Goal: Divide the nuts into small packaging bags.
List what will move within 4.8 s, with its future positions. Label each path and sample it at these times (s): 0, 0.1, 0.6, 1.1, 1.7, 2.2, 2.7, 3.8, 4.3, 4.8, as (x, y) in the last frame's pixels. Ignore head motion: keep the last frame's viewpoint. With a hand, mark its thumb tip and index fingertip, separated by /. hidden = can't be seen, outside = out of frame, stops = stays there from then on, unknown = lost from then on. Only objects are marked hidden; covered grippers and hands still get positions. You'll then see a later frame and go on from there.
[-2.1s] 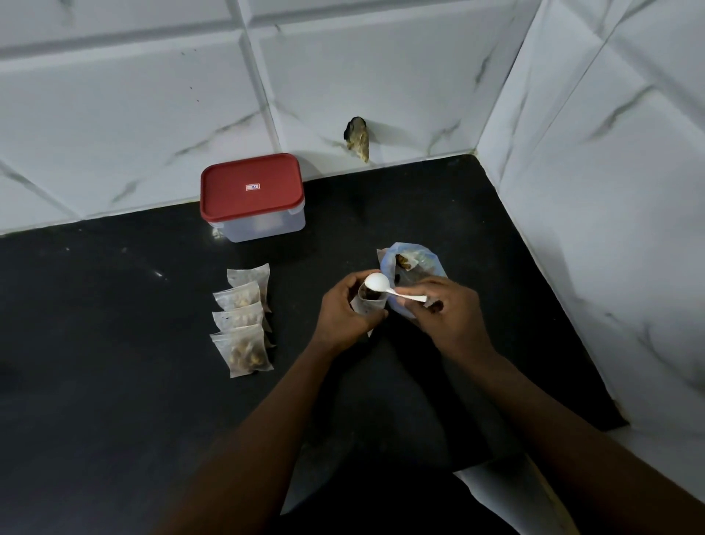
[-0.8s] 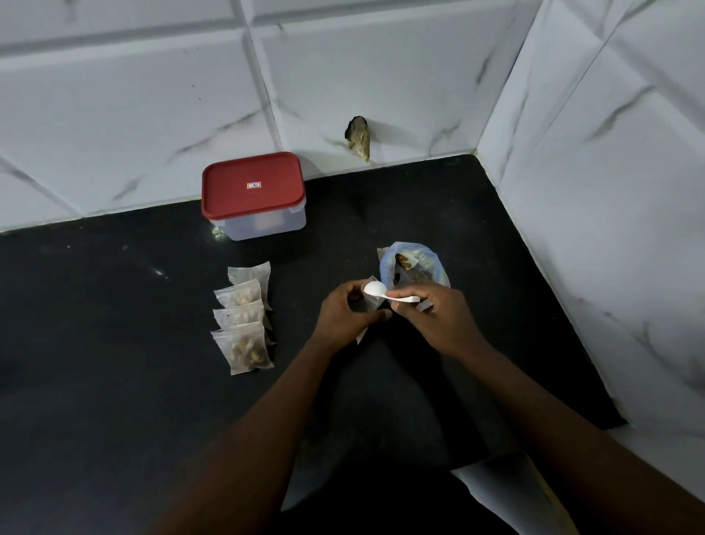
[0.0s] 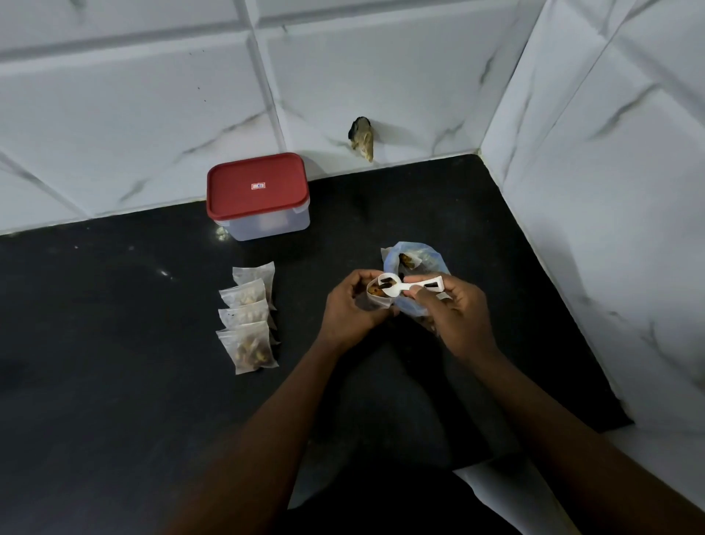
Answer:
white plastic measuring spoon: (404, 286) (406, 285) (414, 282) (436, 268) (428, 278) (423, 286) (428, 279) (388, 311) (405, 299) (436, 284)
small clear zip bag: (378, 296) (378, 295) (376, 295) (367, 299) (384, 320) (386, 319) (381, 329) (366, 313) (375, 308) (381, 305)
left hand: (394, 310)/(383, 278) (395, 309)/(384, 278) (395, 310)/(383, 275) (373, 308)/(371, 279) (392, 325)/(394, 308) (394, 327)/(397, 307) (395, 345)/(388, 306) (393, 320)/(375, 279) (391, 320)/(380, 274) (396, 319)/(384, 273)
right hand: (415, 291)/(410, 279) (414, 291)/(410, 278) (424, 286)/(420, 278) (442, 269)/(439, 264) (427, 276)/(428, 281) (428, 277)/(425, 285) (442, 274)/(434, 278) (406, 320)/(394, 309) (422, 305)/(416, 295) (436, 289)/(439, 278)

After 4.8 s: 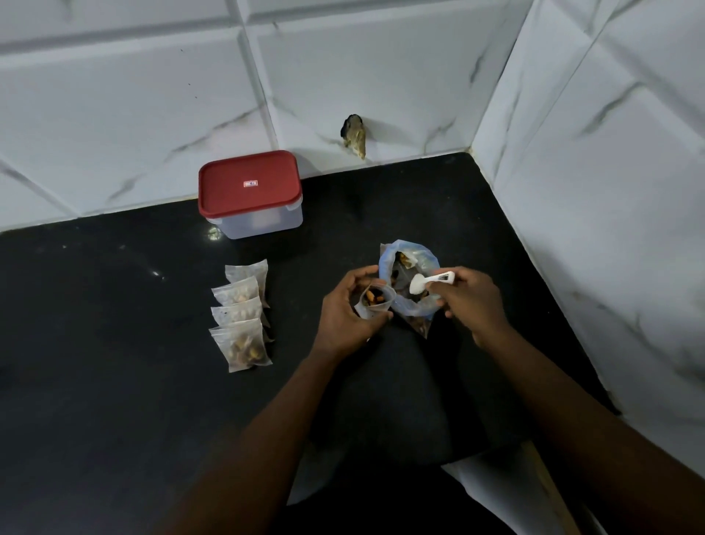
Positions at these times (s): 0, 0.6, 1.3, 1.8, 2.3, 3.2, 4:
white plastic measuring spoon: (428, 280) (404, 294) (407, 292) (402, 294) (402, 294) (403, 295) (421, 295)
small clear zip bag: (374, 301) (368, 298) (368, 289) (367, 290) (367, 301) (363, 298) (364, 290)
left hand: (389, 315)/(377, 269) (392, 306)/(377, 266) (388, 304)/(376, 282) (392, 303)/(378, 281) (389, 311)/(380, 289) (386, 313)/(378, 292) (389, 305)/(377, 284)
right hand: (429, 285)/(432, 274) (376, 297)/(374, 296) (369, 294)/(380, 284) (373, 293)/(375, 284) (376, 296)/(375, 292) (378, 308)/(377, 302) (426, 289)/(435, 284)

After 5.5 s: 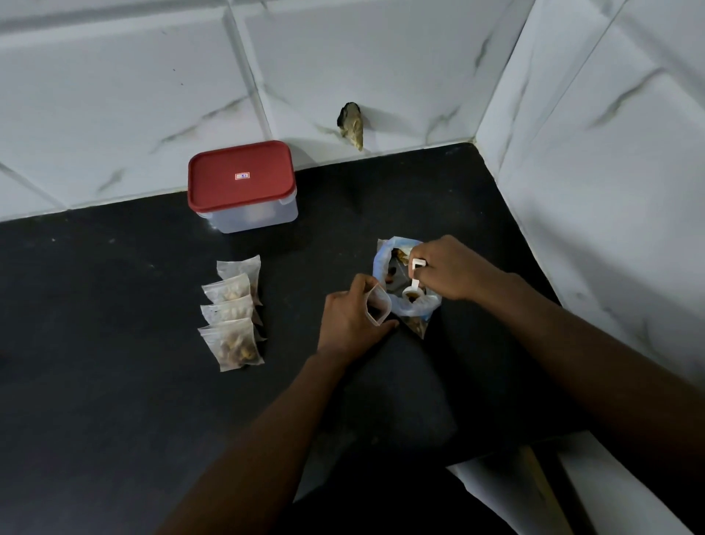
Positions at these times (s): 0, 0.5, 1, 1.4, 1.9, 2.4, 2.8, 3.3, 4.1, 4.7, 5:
white plastic measuring spoon: (415, 282) (420, 282) (420, 282) (413, 279) (410, 283) (416, 277) (407, 274) (372, 306) (427, 273) (414, 268) (415, 271)
small clear zip bag: (378, 304) (380, 307) (382, 306) (378, 307) (379, 308) (376, 307) (364, 306) (362, 307) (363, 294) (367, 270) (360, 271)
left hand: (398, 326)/(378, 288) (402, 318)/(379, 293) (404, 315)/(379, 291) (400, 316)/(377, 292) (397, 316)/(379, 293) (394, 317)/(376, 289) (396, 319)/(374, 285) (391, 312)/(371, 294) (389, 307)/(372, 283) (394, 276)/(376, 265) (377, 272)/(369, 266)
right hand: (419, 265)/(417, 273) (418, 266)/(416, 263) (428, 268)/(422, 278) (423, 262)/(417, 268) (422, 271)/(412, 274) (434, 266)/(422, 274) (430, 262)/(417, 266) (394, 313)/(380, 304) (452, 278)/(440, 277) (421, 275)/(416, 266) (425, 276)/(422, 267)

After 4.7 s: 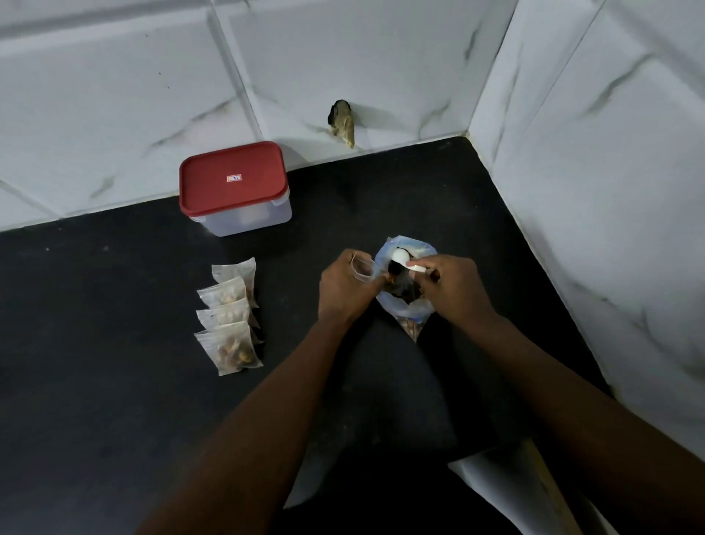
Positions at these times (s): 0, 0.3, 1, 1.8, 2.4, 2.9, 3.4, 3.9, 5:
white plastic measuring spoon: (410, 265) (411, 268) (408, 264) (414, 266) (400, 277) (408, 272) (408, 268) (365, 293) (408, 267)
small clear zip bag: (362, 268) (356, 269) (355, 270) (351, 277) (354, 277) (354, 277) (349, 288) (352, 296) (351, 285)
left hand: (389, 274)/(371, 263) (373, 270)/(365, 264) (374, 264)/(365, 267) (375, 283)/(361, 270) (374, 275)/(369, 273) (376, 278)/(369, 271) (371, 304)/(361, 275) (379, 308)/(363, 287) (380, 291)/(358, 279)
right hand: (417, 271)/(412, 263) (421, 272)/(417, 264) (419, 269)/(417, 260) (429, 268)/(416, 259) (416, 275)/(401, 280) (432, 279)/(422, 277) (432, 276)/(425, 274) (385, 295)/(366, 289) (418, 278)/(408, 269)

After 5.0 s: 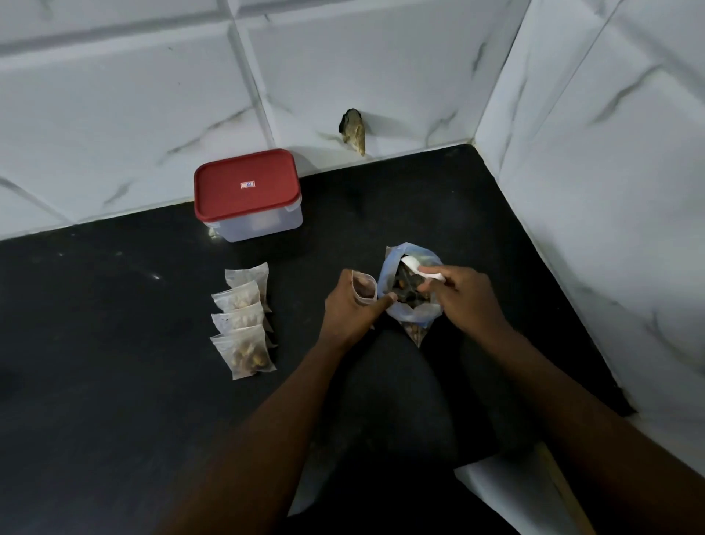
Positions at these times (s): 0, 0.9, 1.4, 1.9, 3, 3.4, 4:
white plastic measuring spoon: (420, 271) (425, 269) (427, 272) (413, 289) (410, 279) (380, 305) (403, 293)
small clear zip bag: (363, 289) (368, 284) (361, 286) (364, 289) (363, 301) (362, 306) (358, 306)
left hand: (393, 295)/(371, 284) (389, 295)/(373, 276) (386, 291)/(371, 280) (386, 291)/(373, 283) (380, 319)/(373, 293) (387, 320)/(372, 297) (378, 323)/(366, 297)
right hand: (430, 282)/(420, 273) (431, 273)/(427, 263) (442, 270)/(428, 263) (418, 292)/(408, 285) (433, 289)/(414, 281) (393, 312)/(381, 302) (425, 297)/(412, 289)

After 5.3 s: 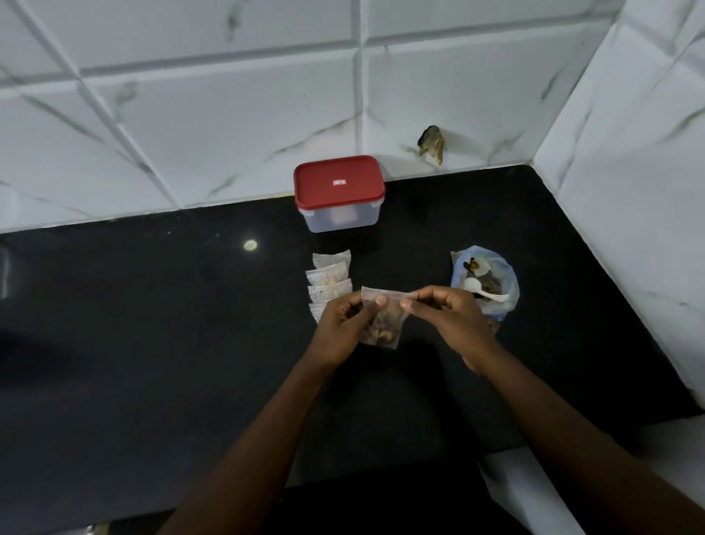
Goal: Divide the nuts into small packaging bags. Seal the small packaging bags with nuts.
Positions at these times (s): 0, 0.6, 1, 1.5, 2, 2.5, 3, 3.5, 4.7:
small clear zip bag: (383, 318) (337, 341) (333, 355) (333, 339) stops
left hand: (378, 298)/(386, 305) (326, 323)/(339, 332) (315, 337)/(327, 339) (315, 331)/(319, 333) (311, 325)/(315, 322) (307, 322)/(309, 316) (323, 310)/(319, 305) (392, 290)/(395, 285) (454, 276)/(455, 269)
right hand: (406, 305)/(403, 300) (341, 330)/(346, 324) (336, 340)/(340, 339) (343, 322)/(345, 318) (352, 322)/(350, 316) (350, 323)/(350, 315) (354, 311)/(352, 300) (416, 285)/(413, 274) (470, 265)/(471, 258)

